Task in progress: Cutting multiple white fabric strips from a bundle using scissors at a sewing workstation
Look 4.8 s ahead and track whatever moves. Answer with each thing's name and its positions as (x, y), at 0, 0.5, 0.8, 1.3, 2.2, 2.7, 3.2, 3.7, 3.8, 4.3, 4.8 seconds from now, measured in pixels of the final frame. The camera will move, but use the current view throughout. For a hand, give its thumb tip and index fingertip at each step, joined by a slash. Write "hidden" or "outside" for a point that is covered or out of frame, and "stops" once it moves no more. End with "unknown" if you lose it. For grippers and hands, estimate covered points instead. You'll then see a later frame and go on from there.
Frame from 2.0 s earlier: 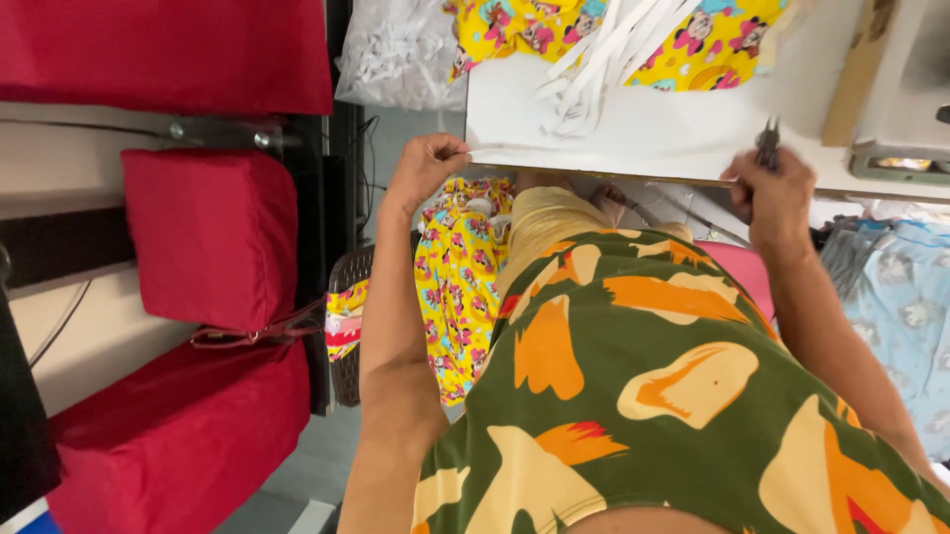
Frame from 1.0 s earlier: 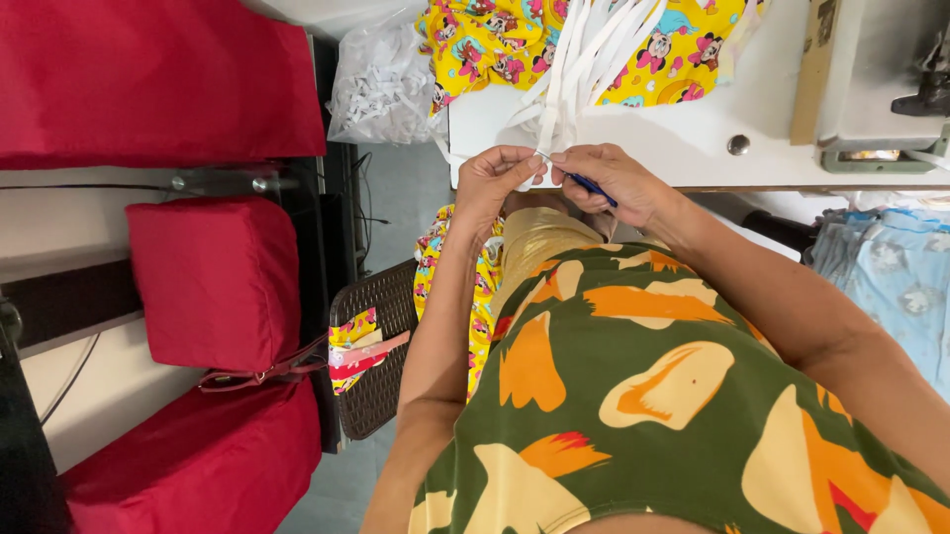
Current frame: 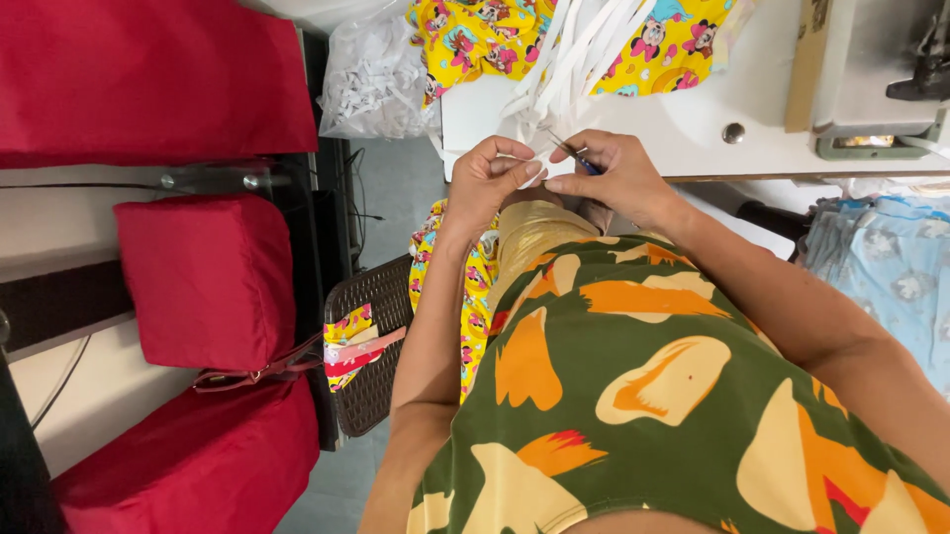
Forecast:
dark blue thread snips: (576, 156) (774, 171) (734, 174) (722, 174) (742, 127) (613, 153) (574, 177) (571, 180) stops
long white fabric strip: (539, 163) (627, 203) (590, 183) (577, 183) (581, 144) (512, 141) (521, 150) (514, 152) (519, 157) (519, 157) (529, 170)
left hand: (541, 167)/(533, 153) (553, 222)/(559, 216) (481, 204)/(473, 196) (457, 195)/(452, 193) (457, 179)/(452, 186) (511, 152)/(511, 147) (522, 157)/(523, 150) (513, 158)/(514, 151) (520, 161)/(520, 154) (520, 161)/(520, 155) (531, 169)/(528, 162)
right hand: (549, 186)/(554, 160) (711, 196)/(731, 188) (702, 186)/(713, 186) (693, 183)/(701, 183) (716, 127)/(717, 142) (595, 117)/(585, 123) (554, 152)/(554, 180) (549, 158)/(551, 184) (545, 157)/(548, 183) (540, 157)/(541, 182) (535, 161)/(542, 183)

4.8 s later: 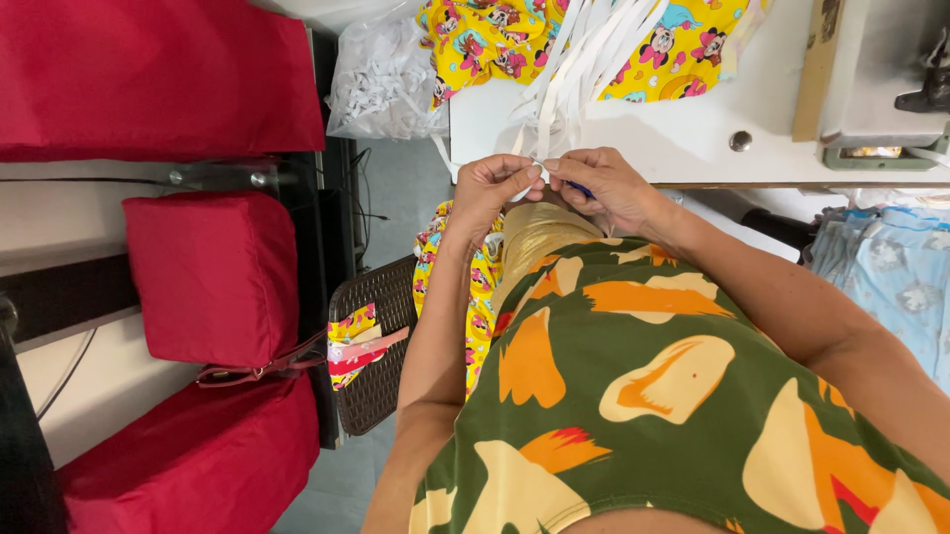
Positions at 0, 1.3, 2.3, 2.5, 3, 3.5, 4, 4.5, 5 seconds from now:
dark blue thread snips: (576, 185) (743, 179) (728, 185) (728, 185) (728, 185) (660, 180) (577, 174) (579, 174) (595, 163)
long white fabric strip: (540, 172) (603, 189) (577, 185) (578, 185) (578, 186) (521, 128) (534, 148) (543, 155) (566, 163)
left hand: (542, 171)/(539, 164) (510, 204)/(500, 195) (455, 187)/(453, 193) (454, 188)/(454, 195) (455, 187)/(452, 195) (517, 151)/(517, 143) (533, 154)/(532, 148) (543, 158)/(543, 151) (570, 171)/(571, 148)
right hand: (547, 163)/(553, 185) (713, 186)/(722, 190) (699, 191)/(714, 192) (697, 192)/(713, 191) (698, 192)/(714, 191) (715, 59)/(713, 56) (556, 152)/(554, 174) (553, 149)/(556, 172) (572, 183)/(577, 164)

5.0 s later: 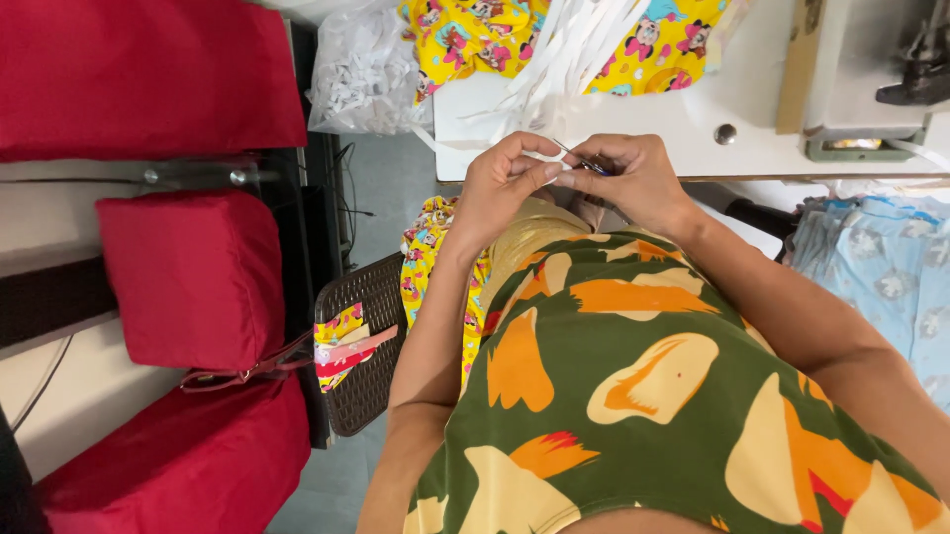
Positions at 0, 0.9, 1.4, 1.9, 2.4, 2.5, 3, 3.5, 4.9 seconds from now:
dark blue thread snips: (582, 162) (717, 173) (706, 179) (707, 177) (712, 145) (741, 83) (574, 186) (559, 182) (553, 183)
long white fabric strip: (552, 162) (576, 181) (563, 185) (562, 183) (564, 171) (580, 133) (514, 153) (517, 161) (518, 172)
left hand: (557, 170)/(557, 147) (472, 195)/(459, 188) (439, 190)/(436, 195) (437, 187)/(437, 193) (443, 180)/(443, 187) (460, 176)/(460, 181) (512, 153)/(512, 144) (517, 165)/(510, 153) (519, 175)/(514, 161)
right hand: (559, 182)/(564, 162) (685, 178)/(696, 179) (678, 185)/(689, 188) (679, 186)/(691, 187) (686, 157)/(700, 155) (703, 108)/(720, 101) (546, 161)/(544, 170) (530, 159)/(529, 175) (530, 165)/(534, 189)

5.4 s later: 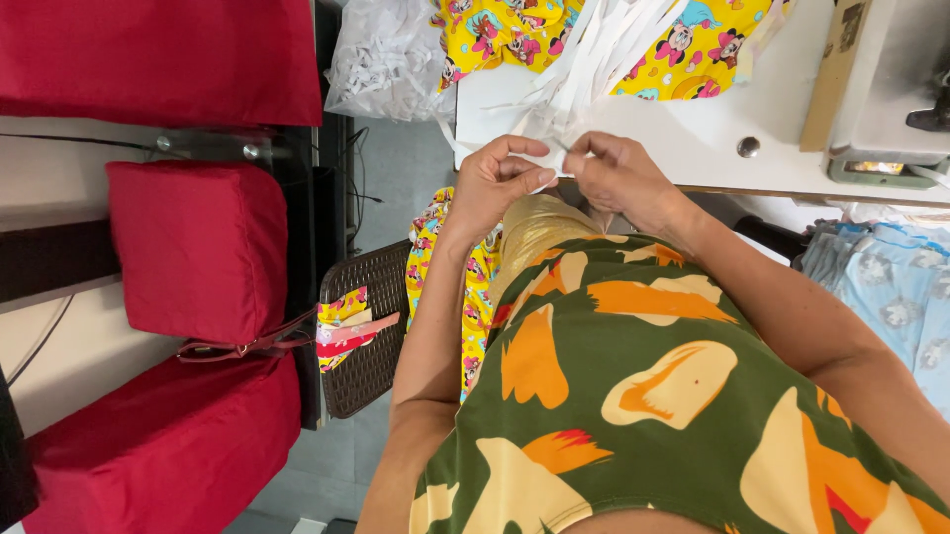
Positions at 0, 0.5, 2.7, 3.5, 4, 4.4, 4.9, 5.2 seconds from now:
dark blue thread snips: (573, 153) (931, 178) hidden (597, 177) (621, 154) (653, 198) (821, 184) (746, 185)
long white fabric strip: (549, 162) (689, 212) (540, 117) (560, 156) (571, 162) (610, 196) (625, 180) (599, 177)
left hand: (554, 178)/(549, 150) (572, 230)/(571, 220) (536, 136)/(535, 128) (555, 157)/(552, 147) (561, 170)/(559, 159) (611, 207)/(611, 177) (496, 189)/(483, 191) (484, 188)/(476, 179)
right hand: (566, 162)/(566, 172) (831, 212)/(836, 218) unknown

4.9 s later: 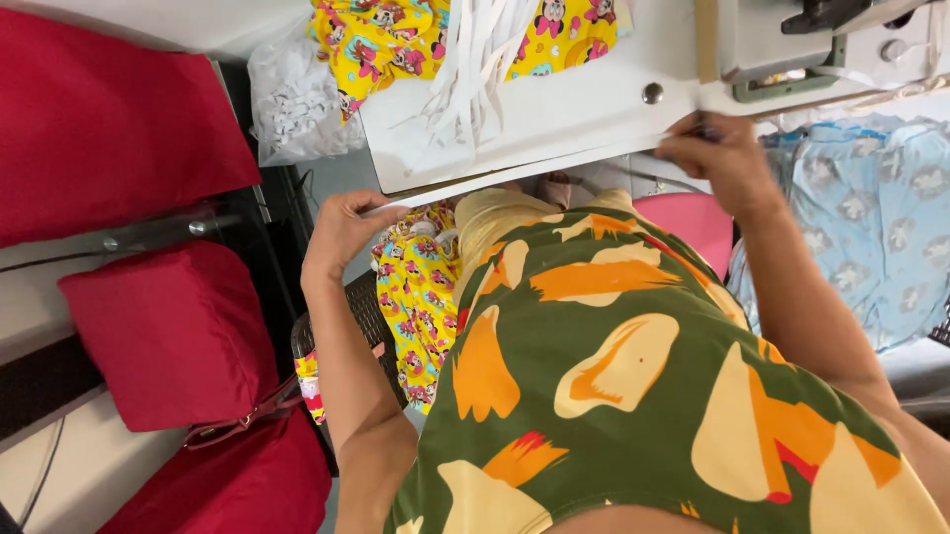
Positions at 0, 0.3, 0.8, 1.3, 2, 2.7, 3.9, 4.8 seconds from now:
dark blue thread snips: (704, 126) (650, 139) (644, 142) (640, 142) (496, 163) (476, 175) (644, 142) (644, 139)
long white fabric strip: (522, 172) (510, 171) (498, 179) (493, 181) (420, 149) (435, 161) (511, 180) (509, 174)
left hand: (406, 214)/(394, 220) (405, 212)/(395, 205) (377, 208)/(373, 210) (372, 210)/(370, 217) (424, 158)/(418, 147) (440, 164)/(429, 153) (407, 212)/(398, 206) (408, 207)/(402, 198)
right hand: (667, 147)/(669, 138) (615, 156)/(628, 155) (614, 159)/(622, 156) (610, 158)/(617, 162) (462, 135)/(466, 158) (445, 158)/(457, 182) (620, 155)/(632, 157) (621, 151)/(628, 150)

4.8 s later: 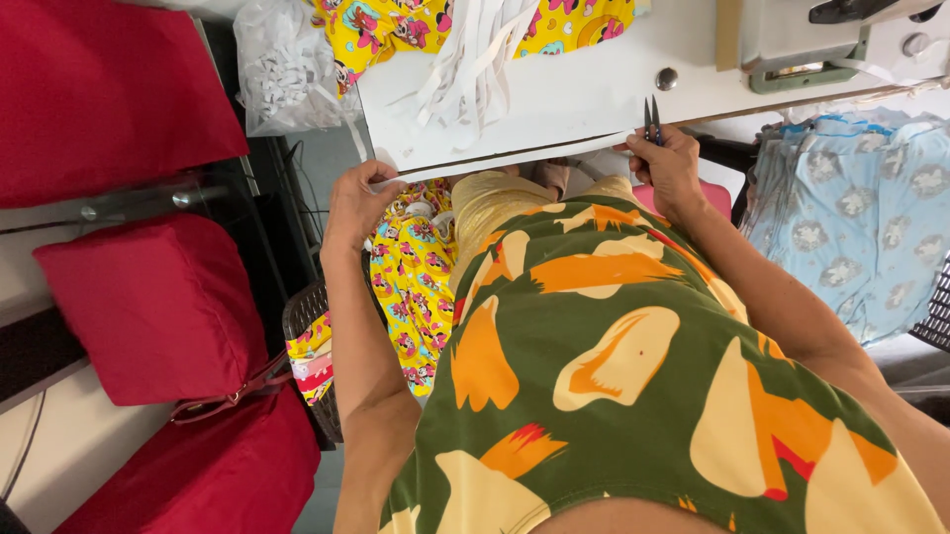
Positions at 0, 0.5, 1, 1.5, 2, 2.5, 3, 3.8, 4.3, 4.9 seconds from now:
dark blue thread snips: (653, 126) (653, 126) (648, 129) (660, 96) (519, 64) (486, 166) (476, 145) (661, 132) (662, 126) (651, 131)
long white fabric strip: (511, 159) (506, 162) (494, 164) (497, 152) (420, 122) (435, 148) (451, 160) (521, 167) (518, 162) (501, 165)
left hand: (405, 189)/(398, 180) (392, 195)/(383, 192) (374, 190)/(373, 192) (365, 186)/(368, 191) (414, 125)/(410, 114) (437, 147)/(430, 134) (445, 161)/(433, 141) (412, 198)/(403, 190) (408, 193)/(400, 188) (370, 189)/(371, 194)
right hand: (629, 138)/(636, 137) (627, 139)/(635, 139) (625, 143)/(631, 145) (633, 110)/(643, 112) (503, 33)/(504, 38) (447, 146)/(453, 165) (455, 169)/(461, 159) (635, 142)/(645, 141) (635, 138)/(643, 138) (625, 145)/(636, 145)

